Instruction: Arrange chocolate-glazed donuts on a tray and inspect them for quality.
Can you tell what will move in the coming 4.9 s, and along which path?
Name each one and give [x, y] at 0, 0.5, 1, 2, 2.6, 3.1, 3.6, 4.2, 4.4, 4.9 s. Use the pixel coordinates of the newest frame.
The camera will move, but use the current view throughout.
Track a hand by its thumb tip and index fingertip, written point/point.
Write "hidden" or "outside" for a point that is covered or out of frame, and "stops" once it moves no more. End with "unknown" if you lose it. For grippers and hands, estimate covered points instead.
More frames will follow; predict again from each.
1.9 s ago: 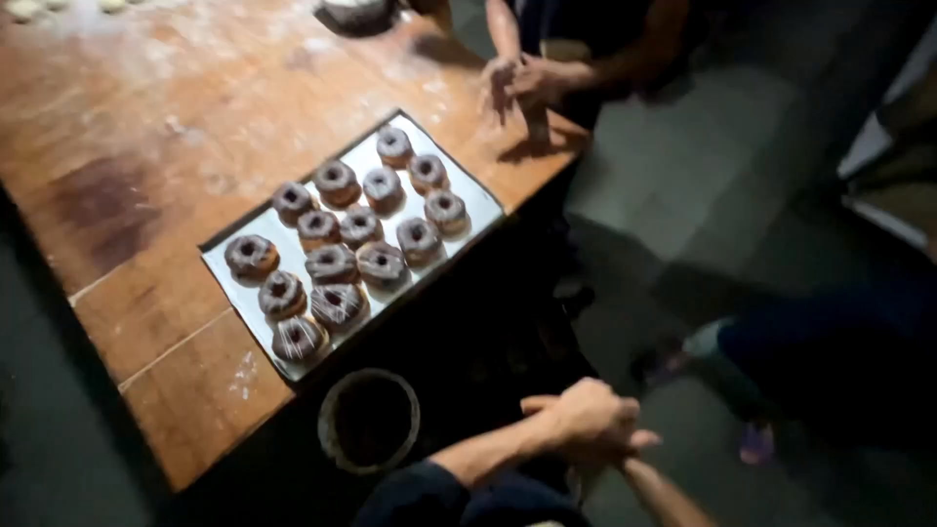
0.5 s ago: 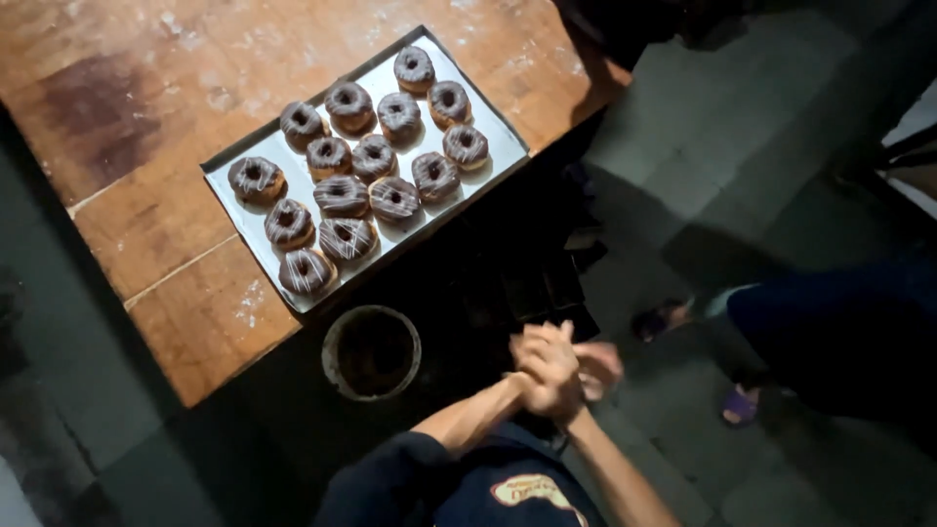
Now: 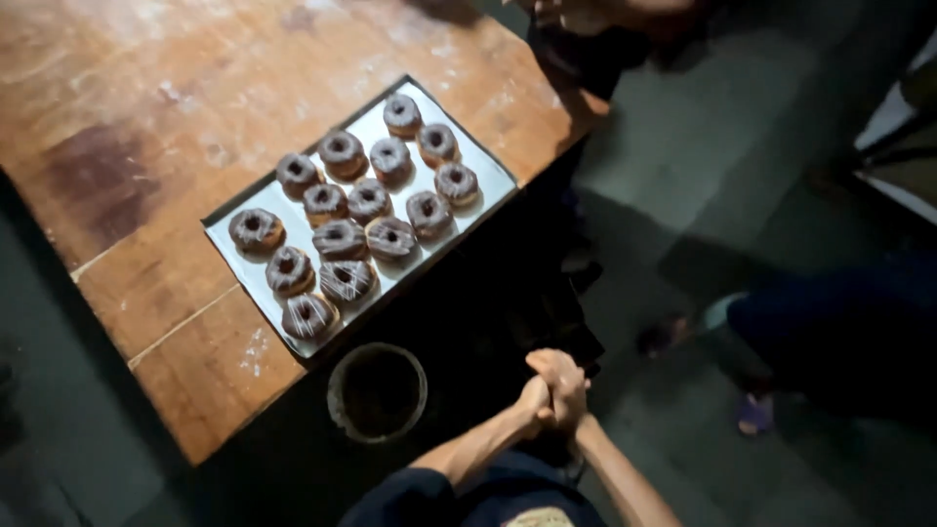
left hand: [553, 361]/[562, 363] [558, 359]/[573, 390] [571, 362]/[582, 359] [571, 346]/[564, 321] [536, 331]/[544, 320] [544, 391]/[551, 379] [530, 410]/[543, 398] [531, 399]/[534, 396] [529, 400]/[532, 398] [542, 413]/[534, 414]
right hand: [535, 413]/[530, 360] [550, 373]/[551, 345] [611, 337]/[606, 312] [590, 357]/[546, 334] [566, 389]/[545, 357] [573, 395]/[578, 354] [558, 402]/[565, 362] [563, 406]/[558, 369] [562, 407]/[560, 369] [561, 404]/[567, 370]

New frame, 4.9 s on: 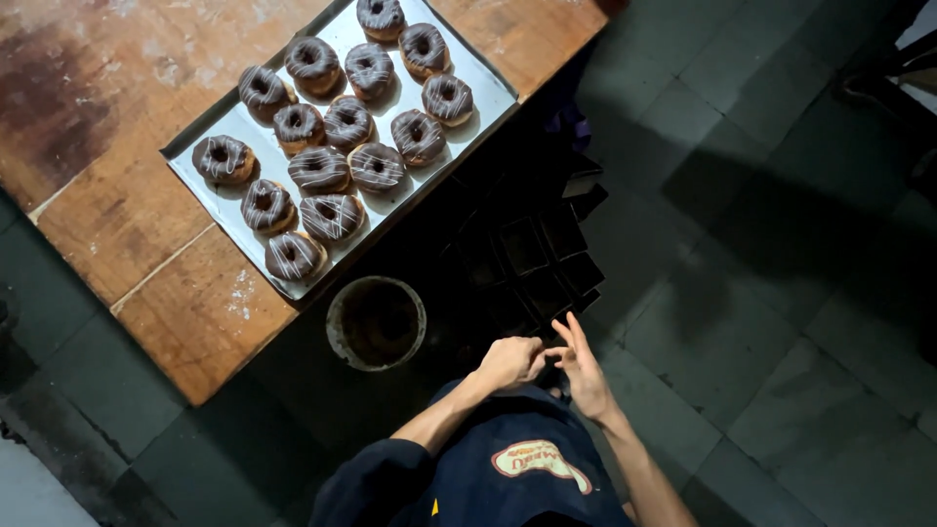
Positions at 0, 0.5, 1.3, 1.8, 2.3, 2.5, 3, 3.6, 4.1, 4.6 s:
left hand: [544, 356]/[536, 355] [543, 369]/[538, 366] [542, 370]/[550, 358] [545, 352]/[546, 349] [547, 356]/[542, 357] [549, 360]/[545, 361] [544, 356]/[546, 353] [534, 367]/[535, 363] [549, 348]/[546, 343] [497, 335]/[491, 335]
right hand: [566, 353]/[572, 313] [562, 348]/[565, 317] [569, 345]/[569, 316] [567, 348]/[565, 318] [569, 344]/[566, 317] [569, 344]/[568, 316] [566, 346]/[563, 319] [556, 341]/[556, 316] [585, 292]/[567, 286] [515, 304]/[502, 296]

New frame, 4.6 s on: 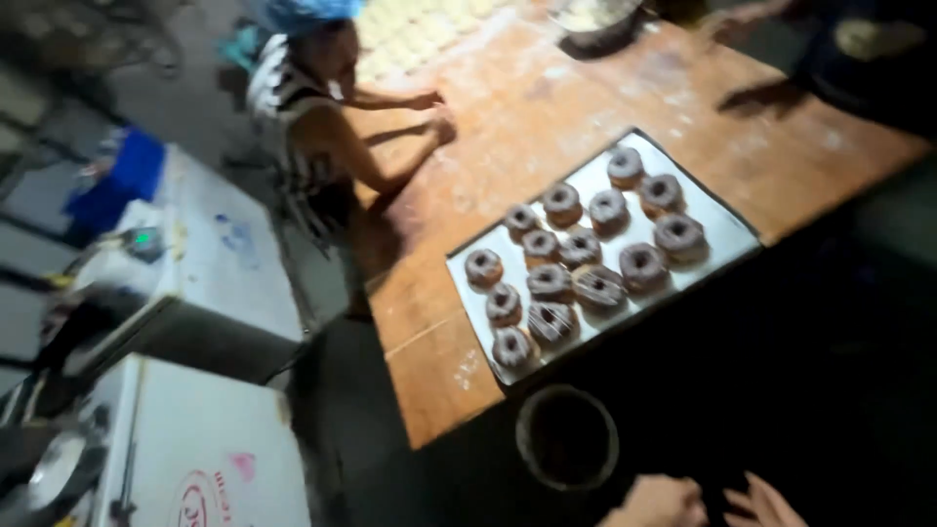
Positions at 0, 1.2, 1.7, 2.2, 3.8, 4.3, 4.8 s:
left hand: [701, 511]/[693, 508] [479, 381]/[479, 391] [475, 372]/[476, 385] [480, 368]/[481, 379] outside unknown
right hand: [735, 487]/[719, 473] [667, 389]/[667, 388] [659, 345]/[659, 363] [650, 334]/[650, 352] [644, 371]/[640, 379] [648, 349]/[648, 356] [686, 364]/[683, 368]

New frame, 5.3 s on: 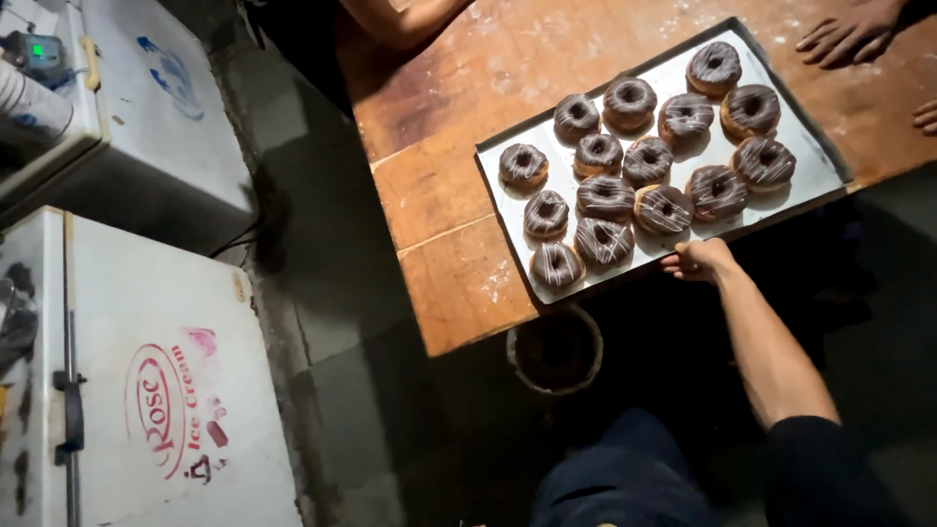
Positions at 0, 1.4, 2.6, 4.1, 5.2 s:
chocolate-glazed donut with white drizzle: [556, 265] [556, 265] [556, 265] [556, 265] [552, 236]
left hand: [458, 487]/[462, 491] [534, 288]/[523, 289] [557, 230]/[533, 200] [539, 267]/[514, 234] [571, 252]/[555, 218]
right hand: [677, 245]/[670, 254] [663, 237]/[654, 245] [662, 216]/[655, 227] [666, 225]/[659, 234] [665, 228]/[658, 238]

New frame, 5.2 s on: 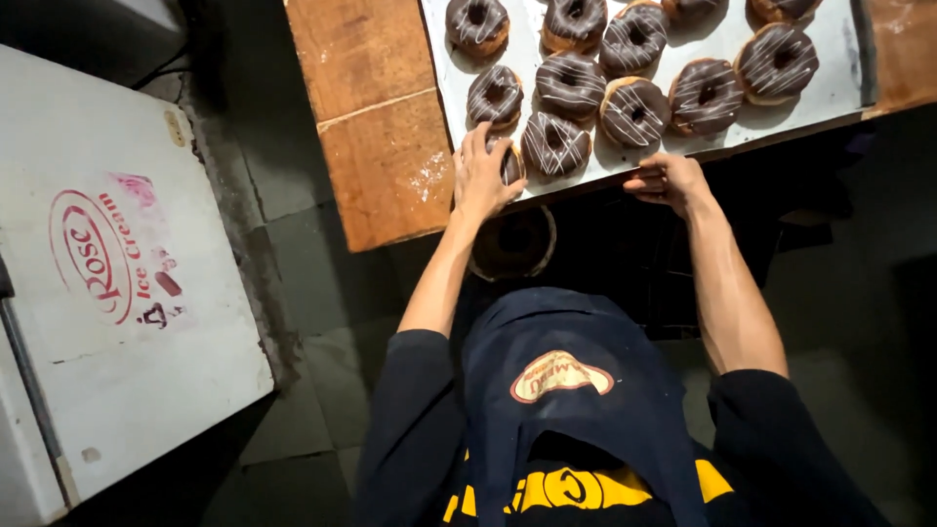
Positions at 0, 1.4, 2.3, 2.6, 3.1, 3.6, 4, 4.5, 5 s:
chocolate-glazed donut with white drizzle: [502, 164] [497, 170] [502, 183] [502, 183] [496, 170] stops
left hand: [523, 185]/[509, 139] [512, 187]/[516, 161] [482, 141]/[433, 99] [464, 82]/[457, 58] [512, 196]/[473, 124] [508, 202]/[473, 138] [510, 204]/[483, 136] [499, 213]/[486, 145] [496, 219]/[488, 152]

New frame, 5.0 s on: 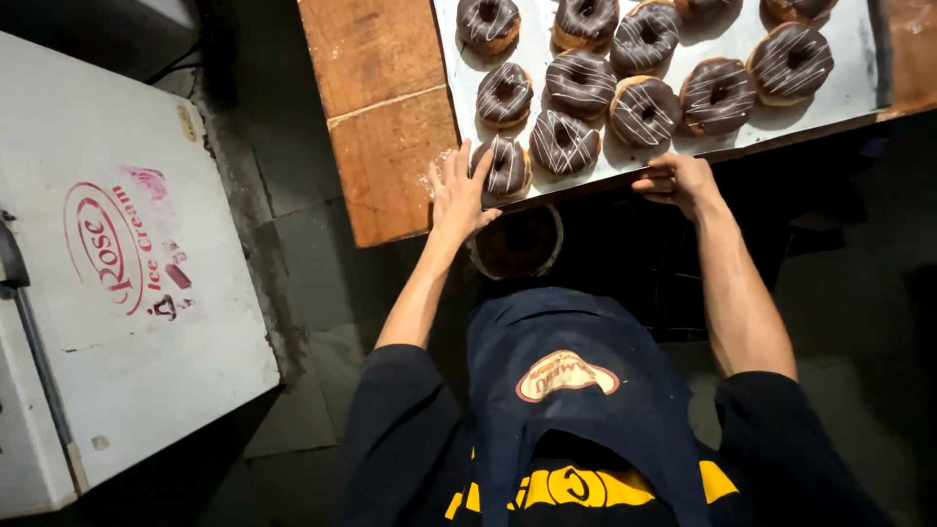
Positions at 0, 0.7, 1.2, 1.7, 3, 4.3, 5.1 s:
left hand: [497, 216]/[490, 150] [494, 214]/[488, 152] [494, 215]/[487, 150] [493, 216]/[485, 154] [494, 219]/[482, 161] [490, 214]/[474, 160] [494, 224]/[490, 163]

